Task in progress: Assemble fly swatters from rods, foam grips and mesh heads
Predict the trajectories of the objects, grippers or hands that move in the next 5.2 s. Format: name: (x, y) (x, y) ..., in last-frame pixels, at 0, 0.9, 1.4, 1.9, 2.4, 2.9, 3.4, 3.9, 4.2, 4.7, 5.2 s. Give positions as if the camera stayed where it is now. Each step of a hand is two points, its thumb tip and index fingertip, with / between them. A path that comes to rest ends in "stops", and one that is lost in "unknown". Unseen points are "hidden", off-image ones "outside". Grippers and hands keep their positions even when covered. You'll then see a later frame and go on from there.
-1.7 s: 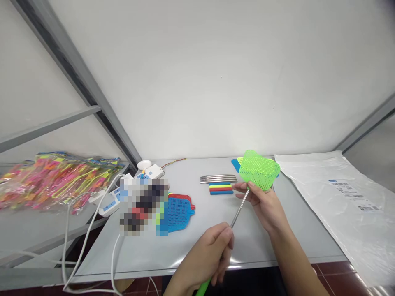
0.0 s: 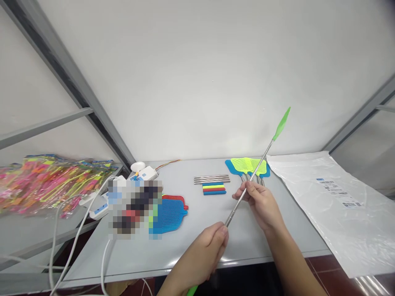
green fly swatter: (244, 192) (251, 192) (250, 191) (269, 184) (304, 175) (285, 162) (286, 176) (277, 188) (268, 186) (245, 192) (236, 197)
left hand: (224, 226)/(224, 247) (228, 229)/(222, 251) (222, 225)/(219, 243) (234, 229)/(229, 245) (219, 222)/(218, 234) (216, 218)/(221, 232) (203, 223)/(207, 238) (187, 226)/(190, 239) (193, 223)/(195, 236) (183, 228)/(185, 240) (188, 227)/(193, 240)
right hand: (245, 183)/(240, 191) (259, 175)/(252, 184) (265, 172)/(256, 172) (278, 168)/(278, 171) (300, 170)/(299, 184) (261, 178)/(258, 192) (276, 178)/(267, 195) (299, 167)/(302, 176) (271, 175)/(262, 188) (281, 164)/(273, 162) (281, 168)/(263, 162)

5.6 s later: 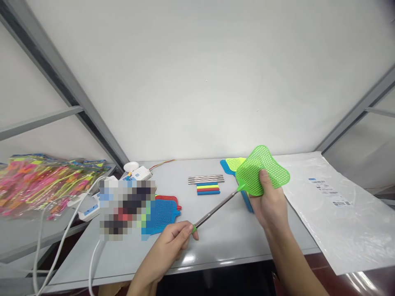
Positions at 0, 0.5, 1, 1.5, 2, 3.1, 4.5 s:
green fly swatter: (228, 199) (229, 197) (242, 171) (263, 167) (252, 171) (246, 176) (233, 175)
blue mesh swatter head: (162, 215) (162, 215) (162, 215) (162, 215) (162, 215) (162, 215) (211, 213)
left hand: (193, 224)/(197, 241) (211, 216)/(216, 228) (234, 193)/(239, 200) (247, 202)/(251, 211) (239, 208)/(241, 216) (218, 214)/(222, 220) (221, 234)/(226, 228)
right hand: (265, 170)/(263, 159) (252, 174)/(248, 164) (238, 186)/(236, 190) (260, 173)/(258, 183) (251, 177)/(251, 185) (249, 183)/(251, 189) (200, 170)/(201, 170)

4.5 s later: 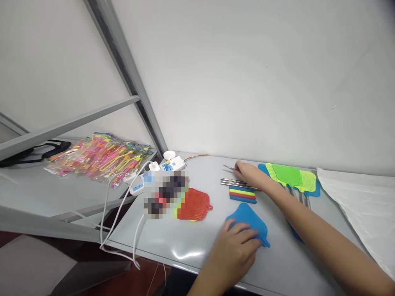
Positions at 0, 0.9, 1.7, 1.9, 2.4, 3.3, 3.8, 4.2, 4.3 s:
blue mesh swatter head: (248, 224) (240, 234) (237, 231) stops
telescopic metal rod: (236, 170) (246, 197) (302, 187) (297, 189) (275, 195) (264, 210) (256, 208) (251, 207) (239, 200)
blue foam grip: (243, 200) (238, 198) (263, 209) (263, 211) (261, 209) (235, 222) (233, 221) (236, 235) (229, 236)
left hand: (258, 252)/(265, 248) (240, 220)/(243, 215) (270, 210)/(276, 216) (269, 210)/(274, 217) (269, 209)/(273, 204) (220, 197)/(239, 214) (222, 197)/(238, 215) (248, 221)/(252, 236) (236, 214)/(242, 231)
right hand: (236, 170)/(237, 170) (242, 202)/(243, 202) (305, 174)/(293, 195) (297, 176)/(286, 197) (265, 191)/(258, 191) (276, 184)/(259, 213) (263, 182)/(253, 208) (259, 181)/(242, 194) (255, 190)/(236, 191)

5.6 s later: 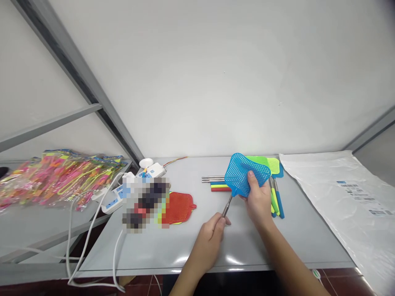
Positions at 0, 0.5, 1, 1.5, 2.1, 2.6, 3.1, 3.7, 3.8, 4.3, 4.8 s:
blue mesh swatter head: (246, 174) (245, 174) (238, 178) (244, 175) (244, 175) (237, 175) (237, 174) (241, 182) (247, 177) (276, 154) (311, 134)
telescopic metal rod: (226, 207) (227, 209) (230, 212) (228, 208) (226, 214) (221, 209) (225, 206) (231, 212) (233, 210) (250, 201) (263, 193)
blue foam grip: (214, 234) (214, 235) (217, 242) (214, 239) (214, 245) (208, 240) (214, 242) (220, 258) (219, 255) (221, 264) (216, 263)
left hand: (224, 218)/(230, 226) (222, 217)/(228, 233) (223, 219)/(230, 240) (221, 217)/(227, 236) (220, 219)/(226, 241) (219, 216)/(219, 238) (224, 210)/(232, 220) (233, 209)/(236, 224) (236, 212)/(237, 228) (240, 221)/(245, 238) (237, 230)/(237, 251)
right hand: (251, 172)/(245, 174) (248, 172)/(243, 174) (244, 172)/(241, 174) (249, 170)/(247, 174) (248, 171)/(245, 174) (239, 173)/(238, 180) (236, 176)/(240, 186) (232, 200)/(229, 203) (241, 191)/(236, 195) (249, 192)/(244, 205) (264, 182)/(256, 191)

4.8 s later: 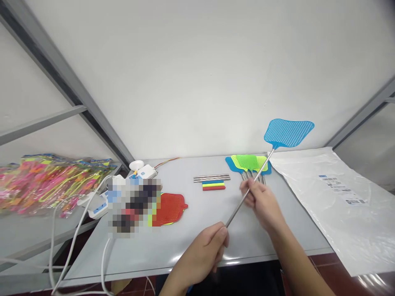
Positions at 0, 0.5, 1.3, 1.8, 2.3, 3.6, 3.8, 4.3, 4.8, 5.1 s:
blue mesh swatter head: (288, 133) (314, 114) (338, 96) (363, 88) (360, 82) (320, 102) (314, 105) (321, 113) (317, 143) (273, 165)
telescopic metal rod: (249, 190) (258, 181) (267, 173) (282, 172) (287, 159) (267, 147) (266, 163) (265, 174) (247, 193) (222, 207)
blue foam grip: (205, 260) (198, 258) (200, 250) (198, 253) (195, 238) (182, 239) (169, 239) (161, 241) (165, 245) (173, 244)
left hand: (225, 226)/(226, 246) (221, 232)/(217, 256) (223, 225)/(219, 246) (221, 231)/(214, 252) (213, 223)/(212, 241) (203, 224)/(208, 237) (192, 226)/(197, 239) (189, 229)/(192, 241) (189, 230)/(192, 244) (195, 228)/(199, 243)
right hand: (250, 179)/(243, 188) (264, 168)/(259, 178) (255, 178)/(248, 186) (267, 176)/(261, 188) (239, 192)/(235, 203) (232, 177)/(230, 193) (261, 157)/(260, 169) (231, 187)/(211, 193) (270, 162)/(254, 162) (231, 189)/(210, 187)

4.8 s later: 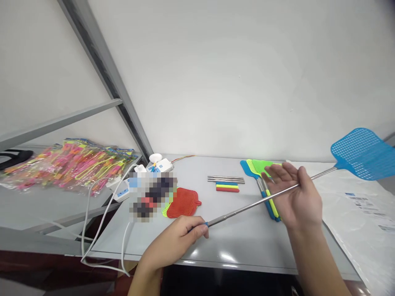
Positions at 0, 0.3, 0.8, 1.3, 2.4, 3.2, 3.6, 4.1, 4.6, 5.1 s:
blue mesh swatter head: (364, 154) (305, 172) (257, 185) (262, 186) (282, 159) (270, 164) stops
telescopic metal rod: (272, 197) (243, 207) (222, 212) (229, 212) (285, 182) (278, 185) (280, 185) (275, 183) (275, 183) hidden
blue foam grip: (189, 233) (197, 233) (199, 229) (211, 226) (291, 198) (287, 201) (289, 202) (282, 193) hidden hidden
telescopic metal rod: (225, 177) (225, 177) (225, 177) (225, 177) (225, 177) (225, 177) (225, 177) (225, 177) (222, 175) (229, 154)
left hand: (207, 224)/(208, 238) (213, 224)/(215, 239) (212, 219)/(213, 235) (219, 217)/(222, 230) (246, 196)/(250, 199) (234, 202)/(237, 208) (234, 203)/(237, 209) (233, 207)/(238, 210) (225, 203)/(228, 195) (225, 201)/(225, 199)
right hand: (298, 169)/(281, 167) (254, 190)/(231, 186) (272, 178)/(266, 169) (269, 180)/(260, 173) (288, 191)/(288, 192) (281, 198)/(280, 199) (281, 198)/(281, 198) (237, 176)/(236, 180) (218, 174)/(219, 176) (226, 155)/(225, 154)

